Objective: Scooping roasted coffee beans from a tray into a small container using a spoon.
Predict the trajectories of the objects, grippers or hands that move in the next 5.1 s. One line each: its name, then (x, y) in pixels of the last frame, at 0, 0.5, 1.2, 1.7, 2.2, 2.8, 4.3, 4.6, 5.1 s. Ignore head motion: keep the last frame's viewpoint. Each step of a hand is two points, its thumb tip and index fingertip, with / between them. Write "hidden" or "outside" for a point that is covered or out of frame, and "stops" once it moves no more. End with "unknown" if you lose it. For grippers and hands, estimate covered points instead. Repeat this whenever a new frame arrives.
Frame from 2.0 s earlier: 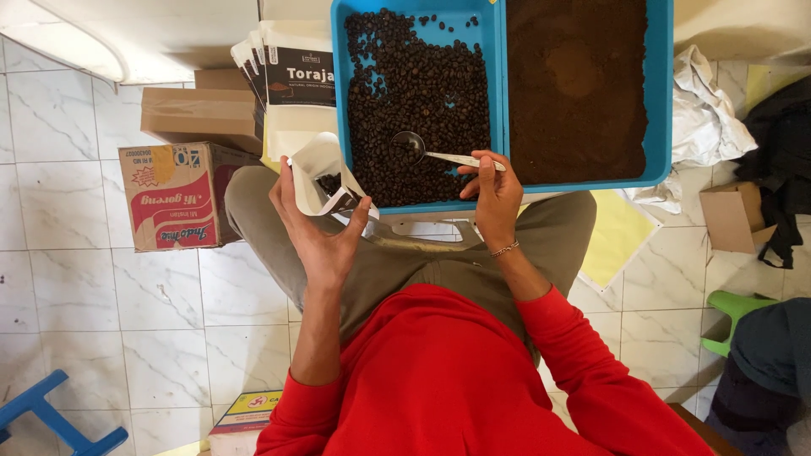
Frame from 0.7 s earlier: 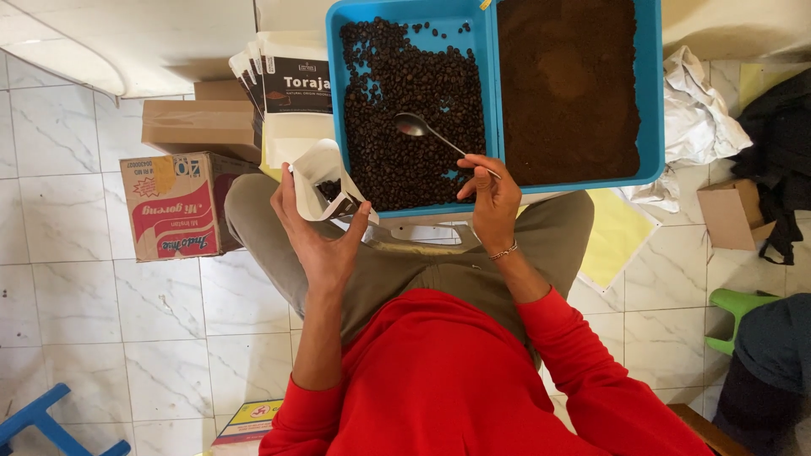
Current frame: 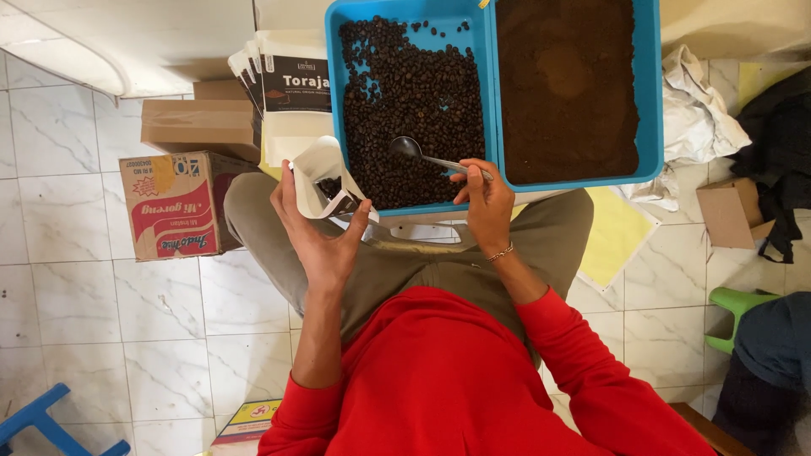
metal spoon: (435, 160) (437, 158) (447, 157) (453, 156) (454, 156) stops
open white coffee pouch: (326, 182) (327, 181) (327, 182) (328, 179) (328, 180) (328, 180) (337, 186) (338, 186) (342, 192)
left hand: (367, 198)/(282, 162) (368, 198)/(283, 162) (368, 199)/(285, 162) (369, 198)/(285, 160) (367, 198)/(285, 161) (368, 198)/(285, 162) (375, 203)/(299, 162) (377, 204)/(303, 164) (374, 203)/(305, 169)
right hand: (477, 167)/(461, 165) (488, 163)/(471, 161) (504, 157)/(483, 158) (512, 155)/(490, 156) (516, 153)/(495, 156) (514, 153)/(495, 156) (528, 154)/(505, 153) stops

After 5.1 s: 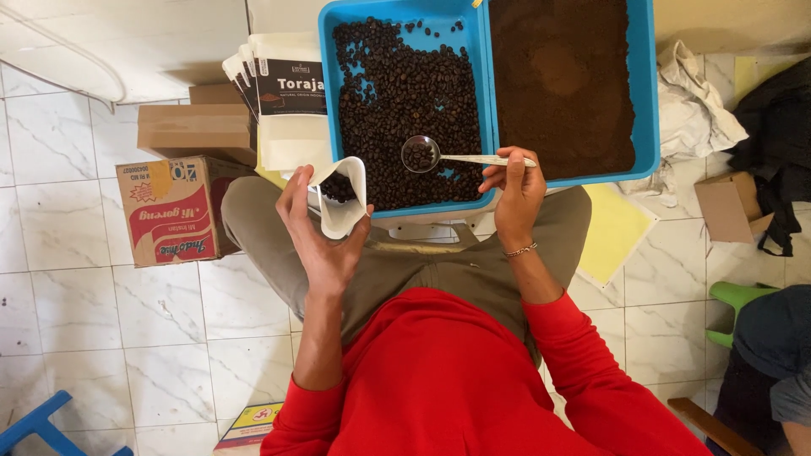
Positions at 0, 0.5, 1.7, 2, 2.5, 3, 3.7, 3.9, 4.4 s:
metal spoon: (456, 157) (458, 158) (441, 145) (433, 162) (425, 153) (453, 147) (430, 157) stops
open white coffee pouch: (338, 195) (338, 193) (320, 193) stops
left hand: (371, 205)/(301, 173) (368, 202)/(299, 172) (356, 195)/(280, 175) stops
right hand: (521, 155)/(498, 154) (520, 155)/(499, 156) (494, 149)/(476, 148) (483, 160)/(466, 161) (471, 155)/(454, 155) (507, 151)/(488, 150) (476, 158)/(458, 157) stops

